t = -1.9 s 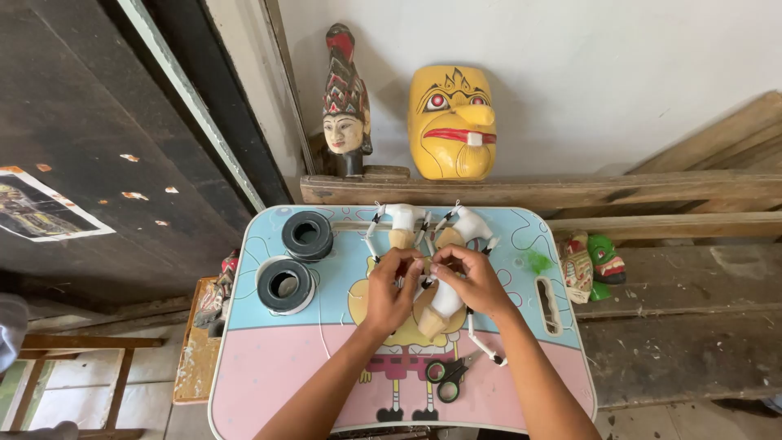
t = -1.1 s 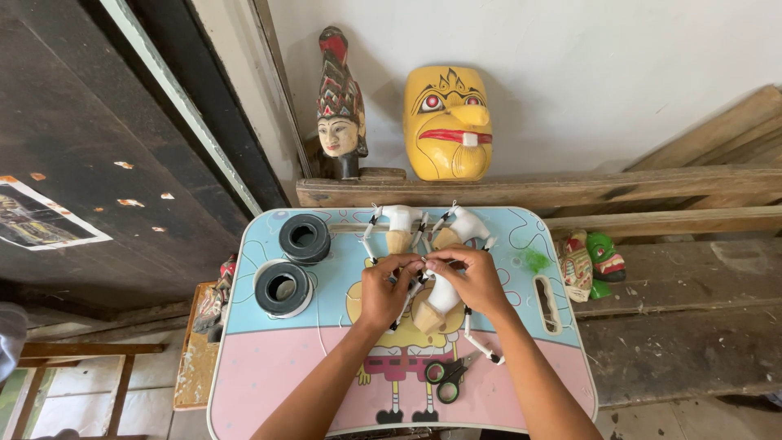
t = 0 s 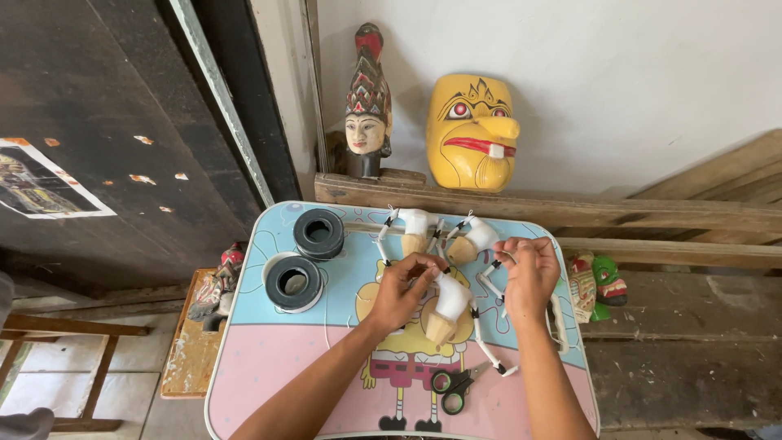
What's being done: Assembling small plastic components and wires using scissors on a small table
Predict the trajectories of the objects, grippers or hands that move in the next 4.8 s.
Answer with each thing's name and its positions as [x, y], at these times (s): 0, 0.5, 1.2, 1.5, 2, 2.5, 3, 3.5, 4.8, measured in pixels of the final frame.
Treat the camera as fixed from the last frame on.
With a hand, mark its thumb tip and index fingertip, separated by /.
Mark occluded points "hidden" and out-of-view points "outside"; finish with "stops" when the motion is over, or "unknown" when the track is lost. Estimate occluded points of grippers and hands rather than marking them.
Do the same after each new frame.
white wooden puppet torso with jointed arms: [448, 306] [435, 303] [431, 304] [434, 304] [436, 306] [436, 303] [441, 301] [446, 287] [448, 276]
black-handled scissors: [456, 385] [456, 385] [456, 385] [456, 385] [448, 390] [452, 368] [484, 360] [473, 330] [435, 299]
left hand: [439, 270]/[442, 270] [436, 265]/[439, 267] [429, 263]/[432, 265] [430, 267]/[431, 269] [430, 266]/[432, 270] [430, 264]/[430, 267] [424, 262]/[429, 266] [418, 258]/[422, 261] [416, 258]/[418, 261]
right hand: [520, 244]/[522, 249] [475, 267]/[475, 261] [465, 321]/[477, 311] [449, 397]/[437, 367] [446, 366]/[430, 377] [442, 364]/[439, 363] [470, 359]/[473, 355] [471, 352]/[453, 298] [426, 303]/[416, 302]

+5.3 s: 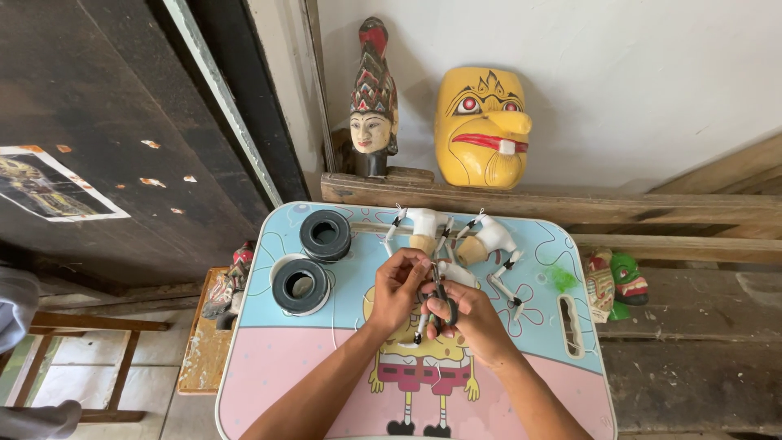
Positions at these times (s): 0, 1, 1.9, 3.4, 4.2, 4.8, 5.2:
white wooden puppet torso with jointed arms: [459, 279] [461, 273] [460, 272] [451, 286] [448, 294] stops
black-handled scissors: [442, 298] [439, 296] [438, 294] [485, 272] [504, 264] [488, 272] [505, 269]
left hand: [426, 262]/[428, 264] [422, 262]/[427, 268] [421, 261]/[426, 267] [414, 252]/[422, 257] [440, 278]/[431, 251] stops
right hand: [429, 302]/[421, 298] [425, 301]/[418, 297] [426, 300]/[415, 289] [460, 273]/[476, 258] [487, 276]/[493, 262] [484, 291]/[490, 270] [485, 281]/[494, 267]

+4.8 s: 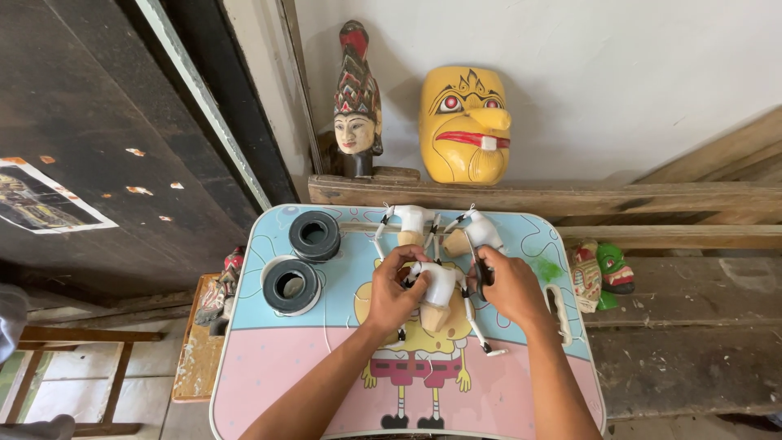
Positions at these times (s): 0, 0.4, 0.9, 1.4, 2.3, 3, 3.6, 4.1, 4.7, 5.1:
white wooden puppet torso with jointed arms: [439, 293] [438, 295] [456, 288] [448, 270] [442, 267] [451, 275] [455, 276] [450, 273] stops
black-handled scissors: [478, 268] [493, 264] [493, 263] [475, 281] [457, 290] [459, 310] [457, 313] [448, 311] [443, 302] [440, 300]
left hand: [427, 274]/[423, 253] [426, 275]/[431, 266] [448, 291]/[448, 288] [449, 290]/[448, 284] [442, 286]/[443, 283] [433, 280]/[434, 281] [431, 278]/[433, 277] [427, 274]/[433, 270] stops
right hand: [474, 287]/[479, 266] [474, 277]/[482, 262] [472, 272]/[484, 259] [454, 290]/[464, 273] [441, 294]/[447, 280] [451, 321]/[444, 324] [440, 322]/[449, 326] [425, 328]/[430, 319] [423, 311]/[428, 318] [423, 309]/[429, 320]

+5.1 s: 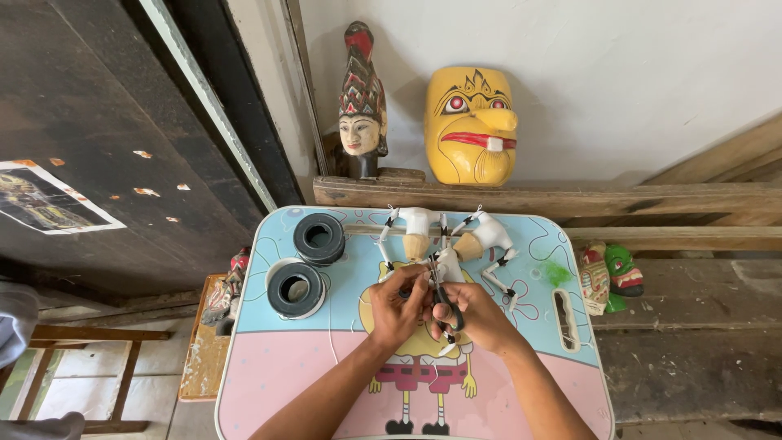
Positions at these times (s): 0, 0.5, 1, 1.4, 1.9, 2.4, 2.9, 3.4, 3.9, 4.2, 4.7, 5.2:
white wooden puppet torso with jointed arms: [451, 270] [451, 269] [448, 269] [451, 279] [451, 276] [461, 284] [474, 281] [483, 266] [469, 281] [469, 280] [464, 285] [468, 298]
black-handled scissors: [444, 301] [445, 300] [458, 297] [471, 275] [465, 279] [478, 275] [501, 267] [521, 264] [508, 263] [511, 262] [504, 266] [499, 271]
left hand: [424, 275]/[433, 273] [422, 273]/[428, 271] [416, 267]/[423, 266] [413, 264]/[421, 263] [414, 265]/[421, 264] [422, 268]/[428, 269] [412, 261]/[413, 262] [404, 262]/[409, 266] [407, 263]/[411, 264] [378, 253]/[389, 259] [436, 280]/[437, 250] [452, 296]/[440, 280]
right hand: [426, 310]/[433, 321] [421, 307]/[431, 320] [432, 304]/[434, 299] [444, 275]/[463, 269] [437, 287]/[466, 269] [455, 281]/[474, 270] [480, 266]/[488, 258] [498, 256]/[507, 248] [482, 262]/[492, 250] [482, 260]/[491, 249] [479, 268]/[488, 254] [477, 277]/[480, 265]

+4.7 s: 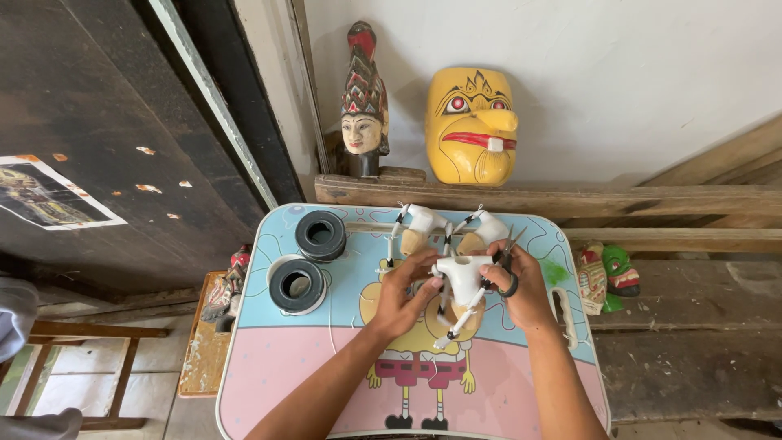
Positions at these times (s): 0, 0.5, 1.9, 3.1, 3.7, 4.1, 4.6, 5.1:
white wooden puppet torso with jointed arms: [466, 284] [470, 297] [463, 331] stops
black-handled scissors: [505, 265] [500, 270] [484, 284] [460, 275] [450, 271] [460, 273] [462, 272] [421, 275]
white wooden puppet torso with jointed arms: [419, 227] [419, 227] [428, 237] [427, 243] [427, 242] [432, 247] [433, 249] [439, 245]
left hand: [438, 278]/[439, 249] [453, 294]/[441, 279] [415, 265]/[407, 237] [400, 259]/[408, 251] [388, 246]/[385, 228] [393, 246]/[392, 245] [391, 246]/[393, 247] [398, 247]/[401, 245]
right hand: [479, 267]/[489, 254] [478, 276]/[481, 264] [467, 302]/[465, 273] [441, 273]/[448, 248] [439, 272]/[438, 243] [447, 278]/[448, 249] [445, 277]/[450, 241] [402, 274]/[399, 288]

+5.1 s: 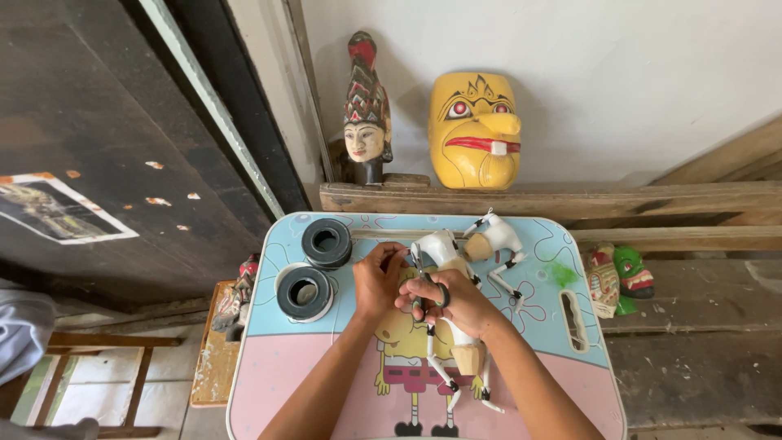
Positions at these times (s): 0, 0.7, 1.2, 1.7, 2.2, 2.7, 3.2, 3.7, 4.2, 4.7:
right hand: [406, 281]/[403, 295] [412, 300]/[416, 299] [394, 295]/[404, 297] [399, 294]/[409, 292] [402, 290]/[412, 292] stops

